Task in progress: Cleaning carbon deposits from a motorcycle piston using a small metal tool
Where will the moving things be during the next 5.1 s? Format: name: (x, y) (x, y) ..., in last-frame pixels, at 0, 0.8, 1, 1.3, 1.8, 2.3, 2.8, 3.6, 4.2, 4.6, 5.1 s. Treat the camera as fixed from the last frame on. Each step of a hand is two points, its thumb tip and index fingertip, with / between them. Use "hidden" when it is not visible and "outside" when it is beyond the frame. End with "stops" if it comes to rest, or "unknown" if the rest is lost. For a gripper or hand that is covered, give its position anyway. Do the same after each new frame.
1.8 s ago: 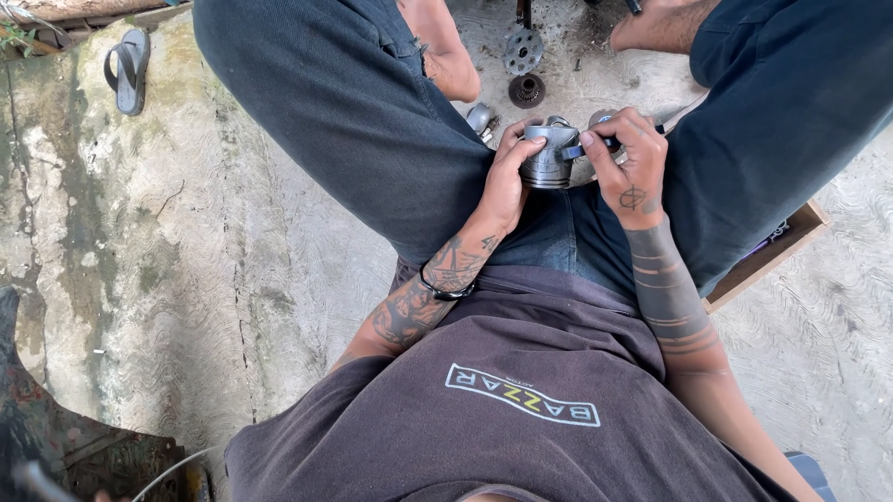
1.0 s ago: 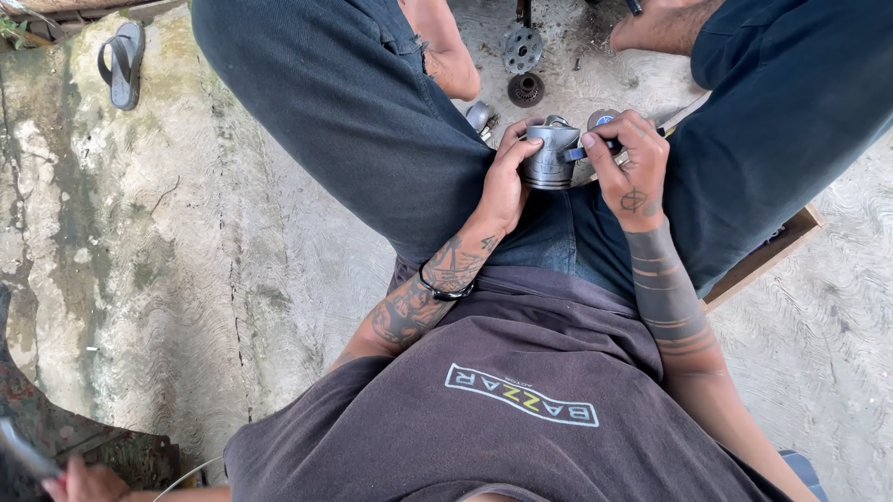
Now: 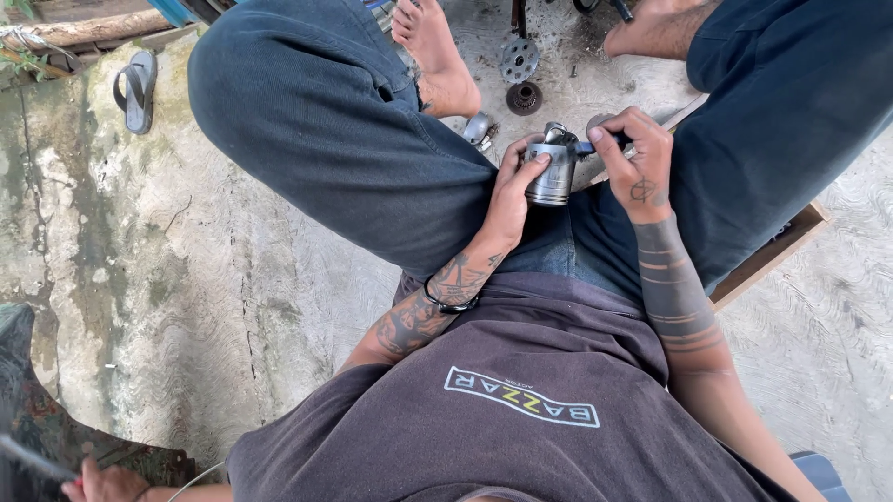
silver motorcycle piston: (550, 172) (559, 166) (561, 167) stops
left hand: (545, 153)/(541, 132) (544, 154)/(552, 129) (548, 154)/(556, 130) (549, 151)/(557, 128) (552, 150)/(559, 126) (554, 155)/(563, 131) (553, 155)/(562, 131) (555, 156)/(563, 133) (553, 156)/(562, 133) (557, 156)/(564, 133) (559, 154)/(558, 130)

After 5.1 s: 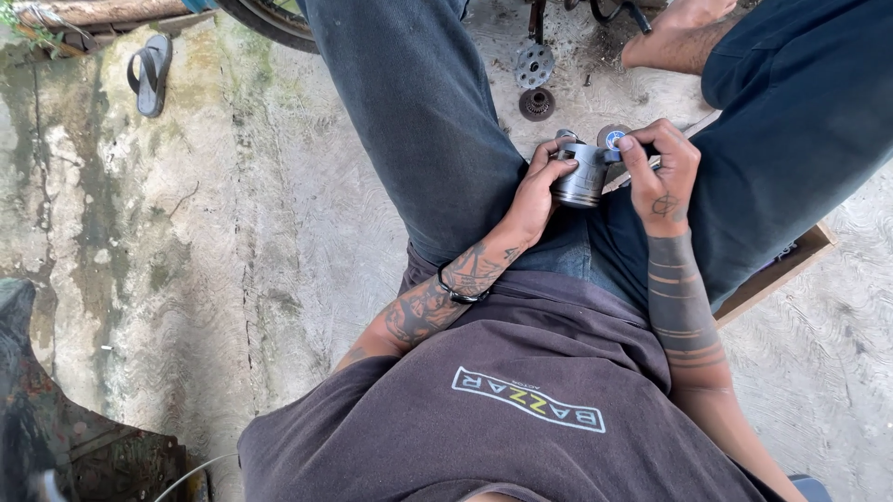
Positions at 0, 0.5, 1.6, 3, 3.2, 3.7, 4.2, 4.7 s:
small blue-handled scraping tool: (643, 149) (630, 156) (634, 155) (625, 159) (642, 150) (627, 160) (637, 156) (640, 153)
left hand: (573, 161)/(573, 137) (572, 154)/(568, 134) (575, 157)/(570, 135) (571, 152)/(566, 131) (568, 154)/(563, 131) (558, 150)/(556, 130) stops
right hand: (624, 133)/(623, 145) (610, 138)/(610, 151) (615, 136)/(612, 151) (601, 142)/(604, 153) (623, 131)/(623, 146) (603, 143)/(607, 155) (616, 138)/(620, 152) (619, 135)/(623, 149)

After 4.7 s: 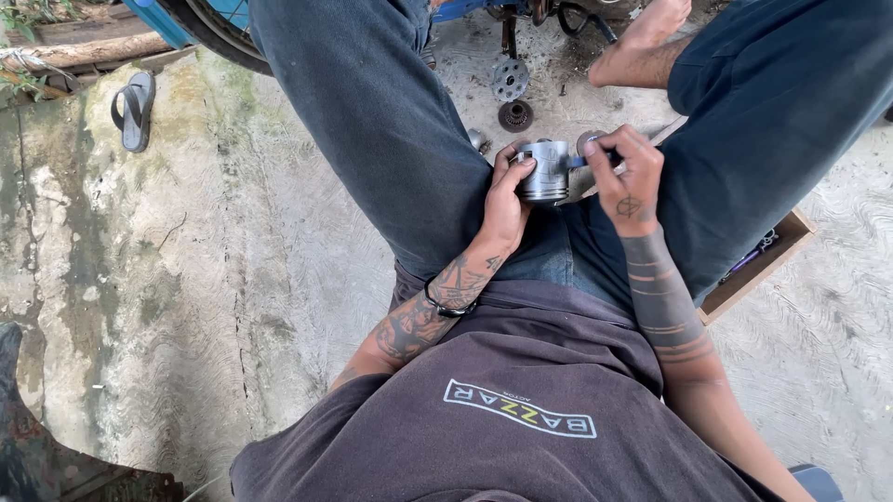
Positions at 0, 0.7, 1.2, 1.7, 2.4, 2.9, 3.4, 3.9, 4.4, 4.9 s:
small blue-handled scraping tool: (610, 156) (610, 155) (609, 158) (604, 163) (599, 170) (608, 160) (621, 142) (610, 144) (602, 156) (589, 162)
right hand: (588, 141)/(593, 154) (589, 138)/(590, 151) (589, 137)/(589, 154) (584, 143)/(583, 158) (581, 153)/(580, 165) (592, 139)/(587, 154) (605, 123)/(605, 138) (587, 130)/(589, 138) (575, 141)/(579, 151) (566, 147)/(567, 155)

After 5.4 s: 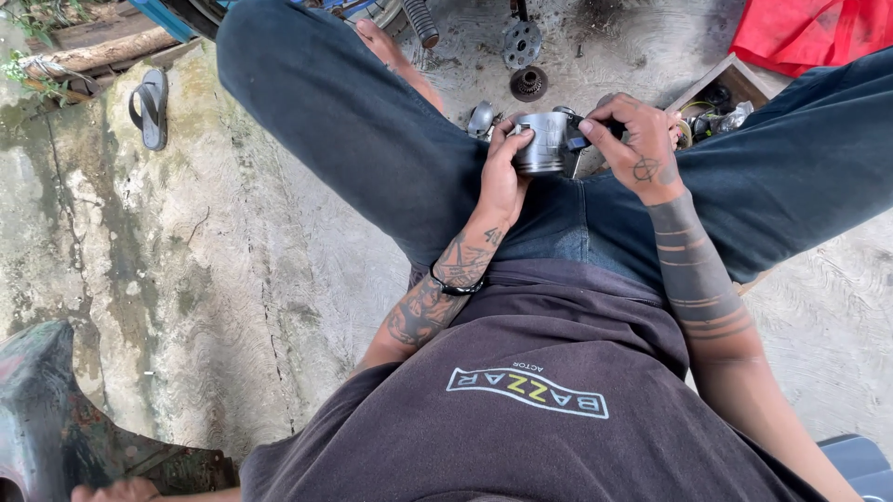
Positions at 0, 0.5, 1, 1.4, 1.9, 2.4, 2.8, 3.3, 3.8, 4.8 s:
silver motorcycle piston: (539, 142) (540, 124) (538, 124) (539, 125) (539, 126) (540, 126) (538, 125) (536, 120) stops
small blue-handled scraping tool: (608, 132) (618, 113) (610, 110) (602, 118) (599, 124) (607, 114) (605, 116) (608, 118) (596, 128) (608, 116)
left hand: (529, 131)/(523, 116) (526, 112)/(524, 102) (523, 107)/(525, 110) (526, 106)/(526, 107) (528, 105)/(527, 102) (526, 113)/(528, 103) (524, 113)/(525, 101) (522, 109)/(518, 96) (514, 107)/(515, 99) (507, 105)/(524, 106)
right hand: (586, 110)/(584, 120) (594, 103)/(592, 115) (590, 104)/(594, 104) (576, 111)/(582, 110) (568, 117)/(573, 114) (583, 109)/(587, 111) (582, 109)/(585, 114) (583, 110)/(585, 114) (570, 118)/(573, 123) (582, 108)/(587, 110)

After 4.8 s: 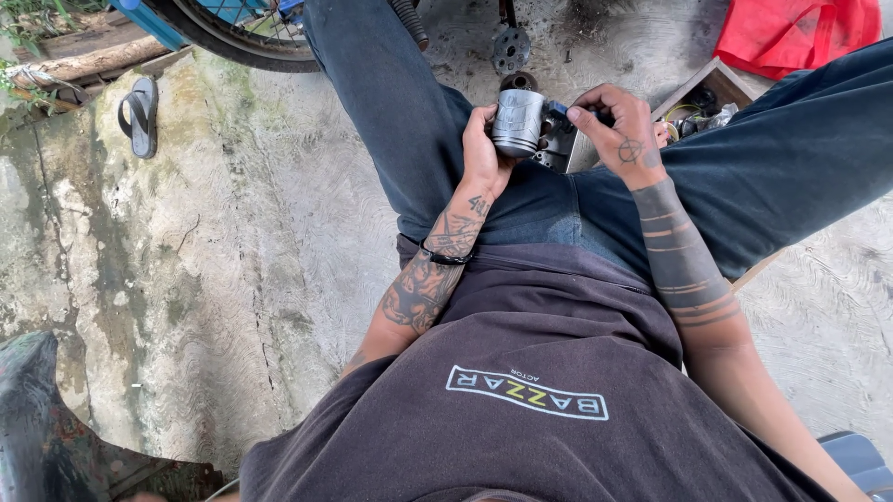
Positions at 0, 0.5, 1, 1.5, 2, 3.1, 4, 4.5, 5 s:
left hand: (495, 106)/(512, 107) (497, 106)/(511, 103) (508, 108)/(514, 100) (504, 102)/(511, 100) (488, 96)/(526, 92) (510, 101)/(523, 102) (500, 97)/(509, 103) (506, 99)/(513, 105) (497, 97)/(504, 100)
right hand: (569, 108)/(573, 110) (567, 110)/(573, 111) (567, 109)/(572, 112) (566, 111)/(572, 112) (575, 102)/(580, 101) (559, 117)/(573, 111) (553, 126)/(562, 120) (556, 121)/(568, 115) (564, 117)/(577, 112)

